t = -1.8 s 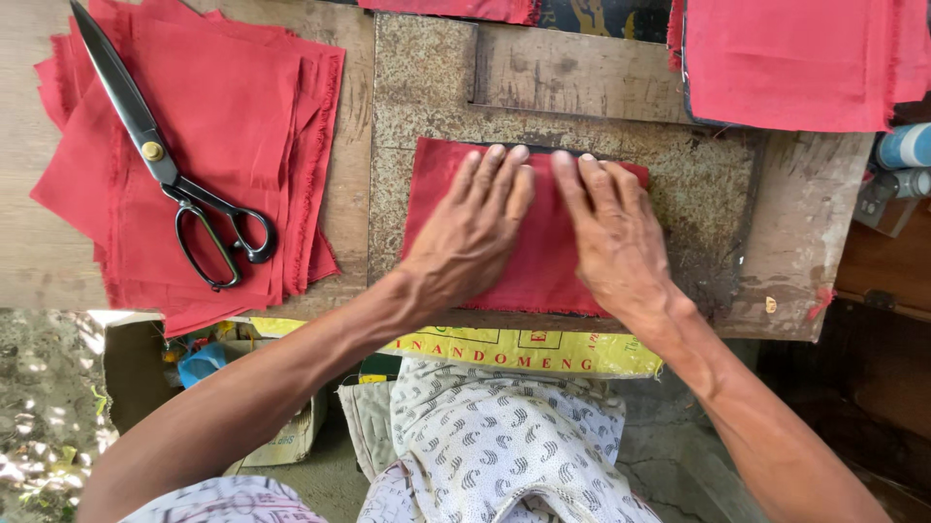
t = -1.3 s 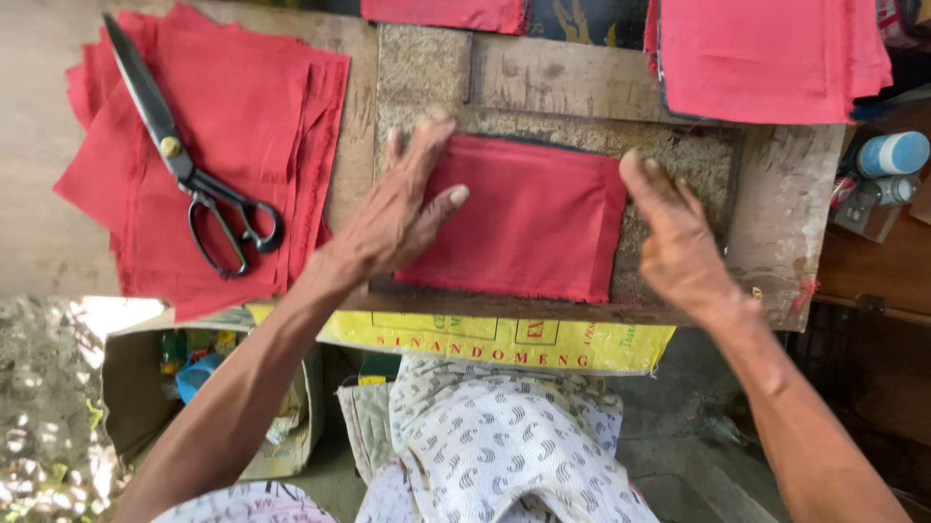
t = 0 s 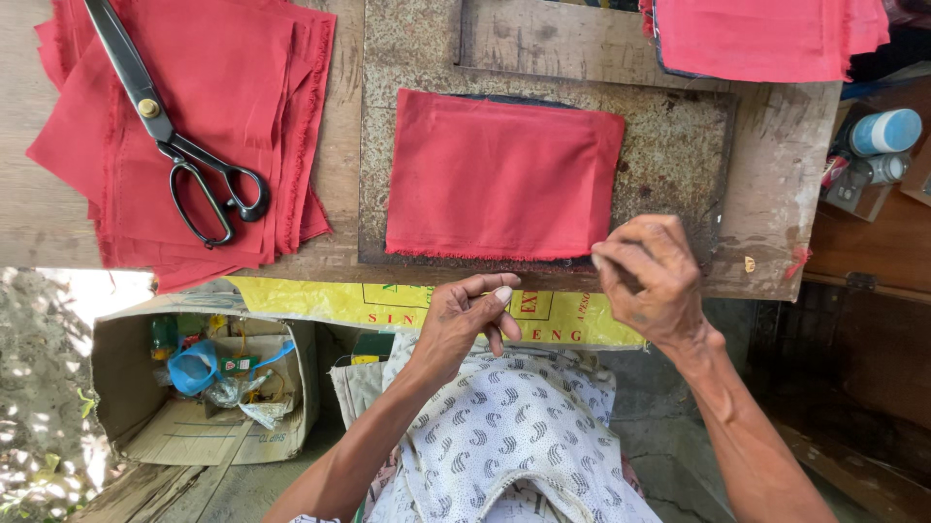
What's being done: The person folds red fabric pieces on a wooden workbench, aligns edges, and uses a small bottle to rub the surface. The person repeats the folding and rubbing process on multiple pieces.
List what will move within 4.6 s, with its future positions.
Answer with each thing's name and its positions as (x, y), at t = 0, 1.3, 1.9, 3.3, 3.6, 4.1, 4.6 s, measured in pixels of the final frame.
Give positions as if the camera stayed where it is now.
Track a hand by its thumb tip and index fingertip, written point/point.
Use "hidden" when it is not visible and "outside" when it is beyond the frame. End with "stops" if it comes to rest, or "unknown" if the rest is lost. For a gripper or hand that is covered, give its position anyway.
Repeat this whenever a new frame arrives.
red fabric piece with dark backing: (503, 177) (499, 187) (509, 179) (521, 184) stops
left hand: (505, 289)/(519, 280) (503, 249)/(515, 273) (509, 255)/(519, 277) (515, 261)/(526, 287) (510, 261)/(520, 293) (509, 263)/(517, 297) (498, 268)/(507, 283)
right hand: (599, 253)/(599, 245) (575, 148)/(556, 125) (549, 107)/(534, 99) (536, 149)/(535, 128) (527, 146)/(528, 97) (493, 225)/(531, 106) (487, 251)/(518, 123)

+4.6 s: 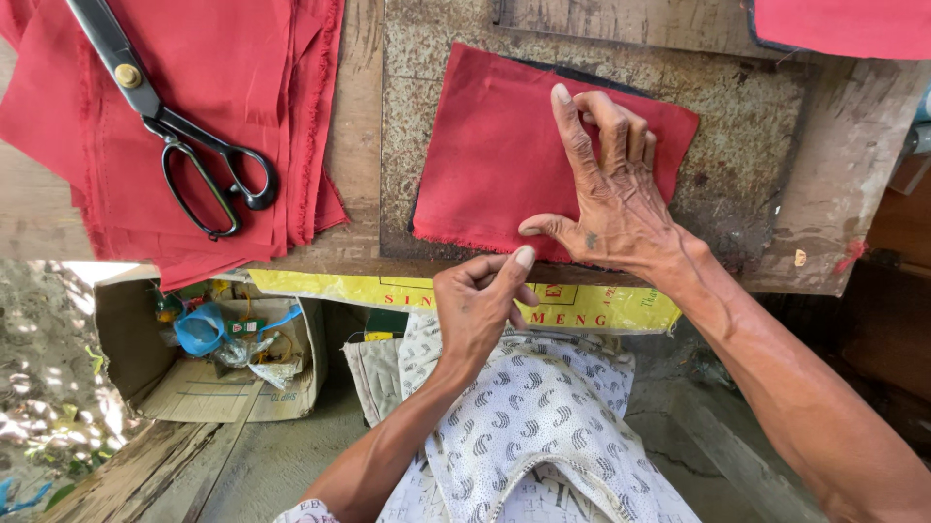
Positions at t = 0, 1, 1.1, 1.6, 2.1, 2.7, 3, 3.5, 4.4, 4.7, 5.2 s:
left hand: (523, 254)/(530, 269) (441, 210)/(440, 221) (446, 210)/(442, 227) (441, 215)/(429, 229) (432, 218)/(419, 224) (434, 218)/(423, 221) (429, 222)/(421, 228) (425, 215)/(410, 232) (421, 217)/(409, 231) (421, 221)/(415, 229) (410, 249)/(406, 251)
right hand: (514, 237)/(564, 95) (520, 272)/(541, 111) (518, 265)/(559, 91) (524, 178)/(524, 113) (477, 238)/(521, 109) (481, 183)/(475, 113) (459, 213)/(468, 117) (442, 242)/(456, 125) (432, 179)/(442, 94) (433, 186)/(448, 87) (429, 188)/(447, 89)

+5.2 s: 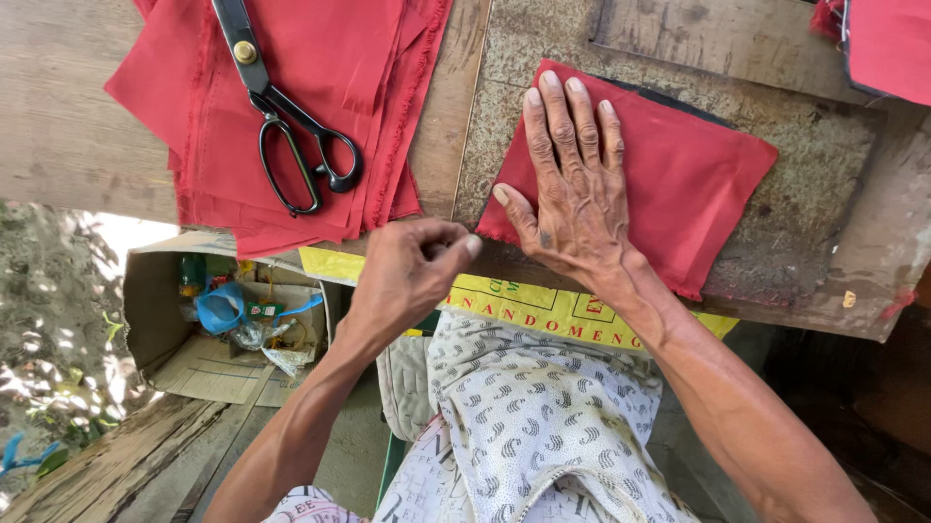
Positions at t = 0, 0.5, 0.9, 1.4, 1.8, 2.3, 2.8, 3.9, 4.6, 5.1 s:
red fabric piece with dark backing: (621, 180) (623, 181) (623, 180) (625, 182) (623, 183) (624, 183) (620, 179) (619, 179) (601, 170) (598, 171)
left hand: (472, 245)/(463, 246) (482, 229)/(474, 243) (481, 231)/(475, 244) (477, 233)/(470, 243) (474, 228)/(465, 234) (480, 227)/(509, 193) (486, 204)/(509, 131) (590, 186)/(595, 109) stops
right hand: (497, 188)/(534, 94) (497, 190)/(532, 95) (496, 189)/(533, 95) (484, 215)/(534, 97) (482, 226)/(535, 96) (507, 209)/(544, 82) (497, 244)/(544, 99) (759, 179)/(796, 124) (681, 292)/(712, 254) (688, 281)/(695, 269)

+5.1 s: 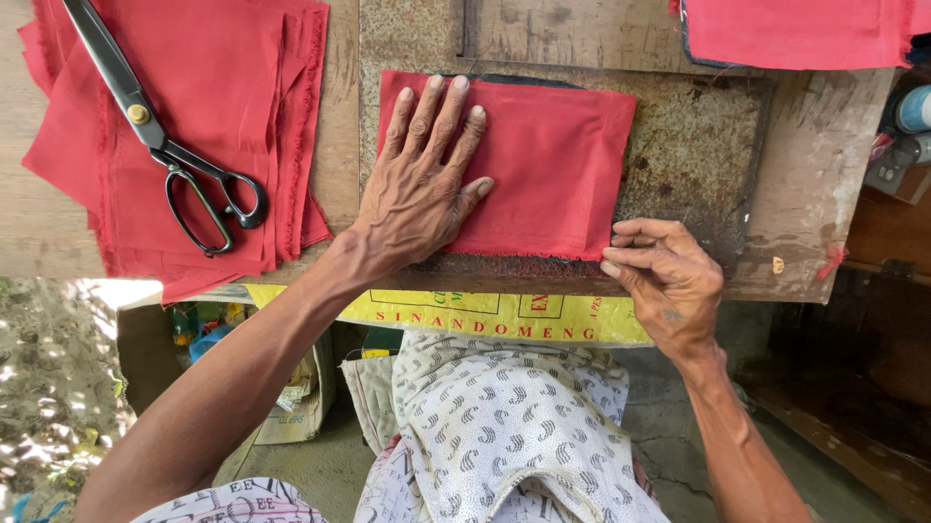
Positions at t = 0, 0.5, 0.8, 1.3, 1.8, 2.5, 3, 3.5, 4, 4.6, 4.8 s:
red fabric piece with dark backing: (498, 169) (501, 159) (498, 167) (501, 171) (499, 173) (510, 173) (482, 140) (486, 147) stops
left hand: (493, 183)/(480, 104) (492, 185)/(481, 106) (491, 187)/(479, 109) (491, 184)/(500, 121) (484, 283)/(521, 163) (507, 233)/(521, 155) (497, 166)/(498, 108) (523, 202)/(504, 112) (531, 238)/(529, 128) (534, 175)/(523, 88) (538, 184)/(525, 90)
right hand: (605, 262)/(607, 249) (613, 208)/(617, 213) (631, 252)/(636, 230) (583, 256)/(639, 186) (580, 254)/(623, 188) (588, 250)/(632, 186) (583, 214)/(629, 147) (583, 218)/(624, 151) (582, 219)/(623, 152) stops

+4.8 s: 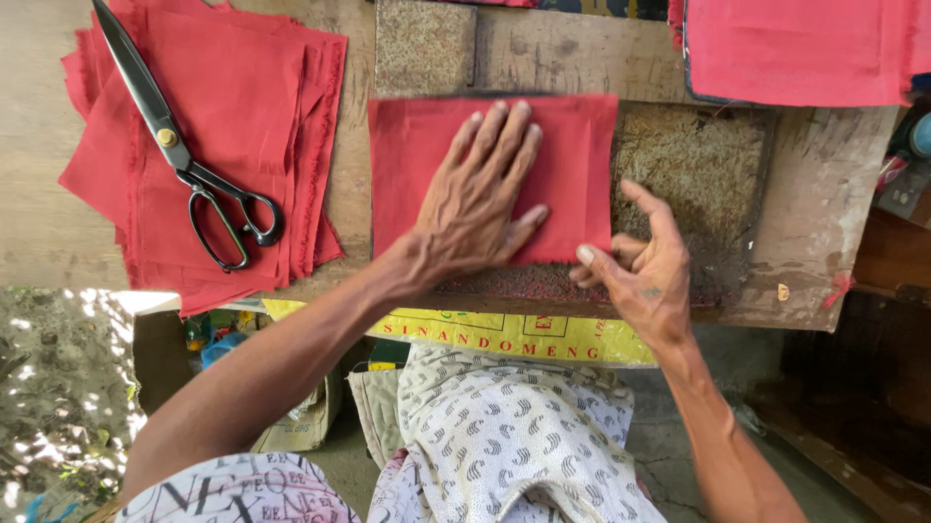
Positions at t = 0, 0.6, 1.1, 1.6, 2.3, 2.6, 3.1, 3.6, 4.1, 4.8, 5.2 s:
left hand: (544, 211)/(531, 121) (550, 221)/(528, 131) (546, 207)/(553, 144) (553, 239)/(559, 150) (556, 282)/(568, 165) (553, 253)/(574, 169) (552, 281)/(579, 177) (561, 231)/(570, 155) (564, 268)/(572, 168) (565, 281)/(571, 174) (578, 265)/(575, 171)
right hand: (585, 250)/(625, 186) (582, 260)/(619, 195) (585, 260)/(621, 191) (592, 261)/(632, 194) (587, 270)/(635, 204) (589, 273)/(633, 207) (585, 281)/(632, 213) (588, 261)/(637, 191) (589, 264)/(639, 193) (597, 270)/(643, 200) (600, 270)/(644, 199)

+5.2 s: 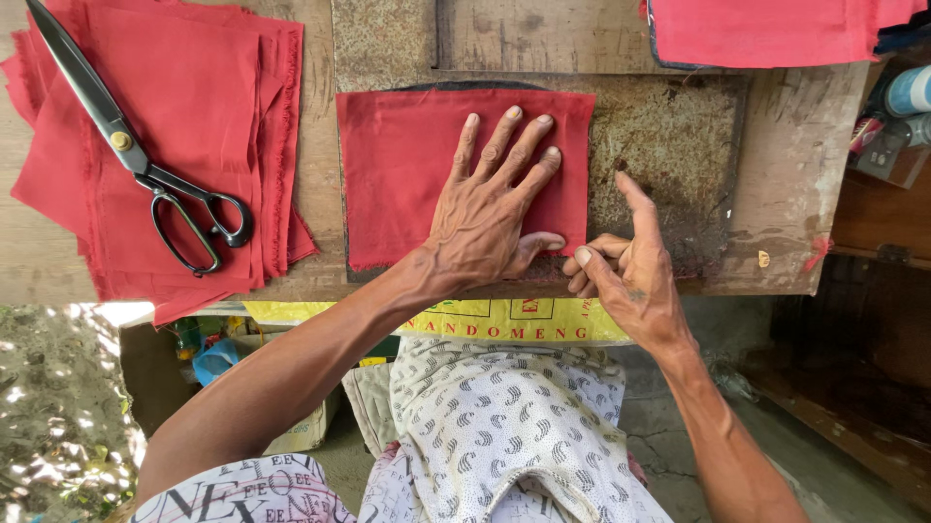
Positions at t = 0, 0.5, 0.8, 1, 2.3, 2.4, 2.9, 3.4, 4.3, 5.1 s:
left hand: (560, 246)/(551, 151) (571, 228)/(569, 138) (570, 221)/(566, 134) (570, 211)/(567, 129) (562, 273)/(540, 228) (566, 270)/(539, 243) (540, 260)/(531, 253) (562, 218)/(560, 196) (563, 199)/(580, 134) (570, 205)/(586, 135)
right hand: (582, 250)/(623, 175) (586, 247)/(626, 176) (585, 248)/(627, 176) (585, 244)/(625, 173) (584, 246)/(621, 167) (583, 244)/(621, 166) (597, 241)/(643, 168) (600, 237)/(647, 168) (583, 253)/(634, 179) (561, 257)/(624, 170)

